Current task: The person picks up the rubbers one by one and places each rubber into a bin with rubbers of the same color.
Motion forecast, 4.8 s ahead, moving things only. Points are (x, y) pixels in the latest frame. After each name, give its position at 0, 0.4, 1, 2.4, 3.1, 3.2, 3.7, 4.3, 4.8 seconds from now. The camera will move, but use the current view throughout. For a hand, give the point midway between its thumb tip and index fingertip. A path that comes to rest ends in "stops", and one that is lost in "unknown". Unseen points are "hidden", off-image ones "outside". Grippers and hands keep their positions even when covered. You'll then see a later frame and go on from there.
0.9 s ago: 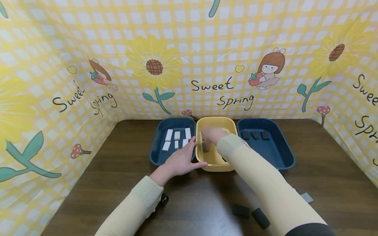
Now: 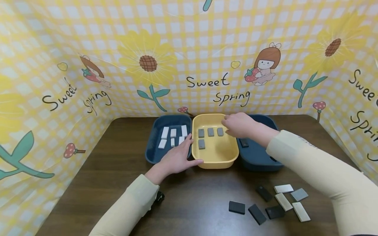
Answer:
black rubber: (237, 207) (237, 207) (237, 207) (233, 208) (237, 195) (238, 189) (249, 162) (260, 139) (259, 144)
left hand: (192, 148) (192, 149) (192, 148) (191, 148) (191, 148) (191, 148) (191, 148) (221, 155) (233, 160)
right hand: (221, 131) (229, 138) (235, 164) (225, 208) (226, 195) (228, 190) (238, 161) (250, 141) (251, 149)

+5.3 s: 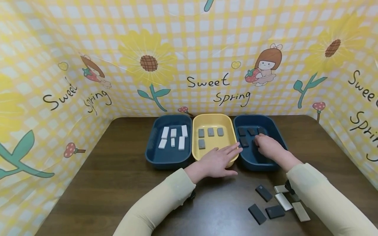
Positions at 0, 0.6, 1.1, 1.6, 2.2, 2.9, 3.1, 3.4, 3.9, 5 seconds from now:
black rubber: (263, 193) (263, 193) (263, 193) (263, 193) (263, 193) (262, 192) (263, 193) (263, 193) (264, 190) (269, 151)
right hand: (250, 146) (248, 144) (249, 145) (256, 147) (258, 174) (254, 195) (254, 195) (253, 195) (254, 193) (258, 152)

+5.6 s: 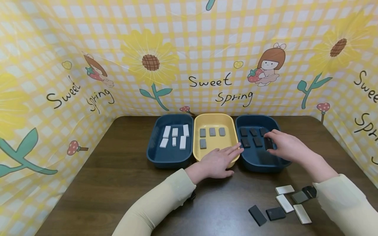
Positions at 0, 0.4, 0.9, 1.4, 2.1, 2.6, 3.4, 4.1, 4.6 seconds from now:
right hand: (258, 145) (259, 145) (260, 146) (258, 143) (259, 140) (260, 158) (242, 216) stops

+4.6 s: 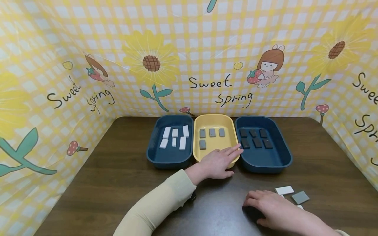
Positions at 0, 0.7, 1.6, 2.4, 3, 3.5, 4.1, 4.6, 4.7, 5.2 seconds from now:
black rubber: (255, 213) (265, 183) (259, 154) (250, 155) stops
right hand: (242, 214) (252, 183) (248, 156) (239, 155) (240, 154) (256, 157) (266, 182) (262, 211) (262, 213) (264, 215)

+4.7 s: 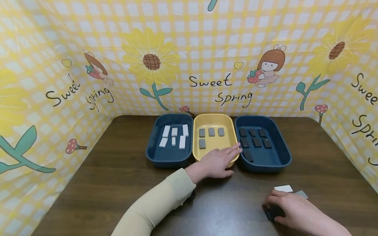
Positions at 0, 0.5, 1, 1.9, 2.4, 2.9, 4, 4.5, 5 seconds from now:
black rubber: (273, 213) (273, 213) (272, 209) (274, 161) (264, 151) (259, 153) (260, 156) stops
right hand: (261, 212) (263, 214) (262, 210) (262, 163) (254, 152) (251, 155) (255, 153) (262, 147) (276, 161)

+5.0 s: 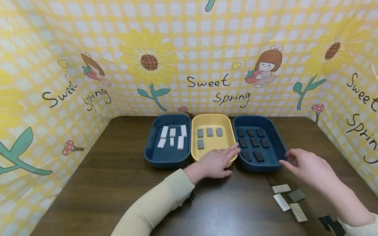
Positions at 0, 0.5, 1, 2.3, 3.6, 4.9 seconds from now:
white rubber: (281, 188) (281, 188) (277, 189) (288, 174) (225, 150) (160, 154)
left hand: (230, 160) (230, 160) (230, 160) (228, 161) (145, 136) (144, 140)
right hand: (274, 161) (275, 180) (269, 189) (280, 172) (217, 149) (153, 156)

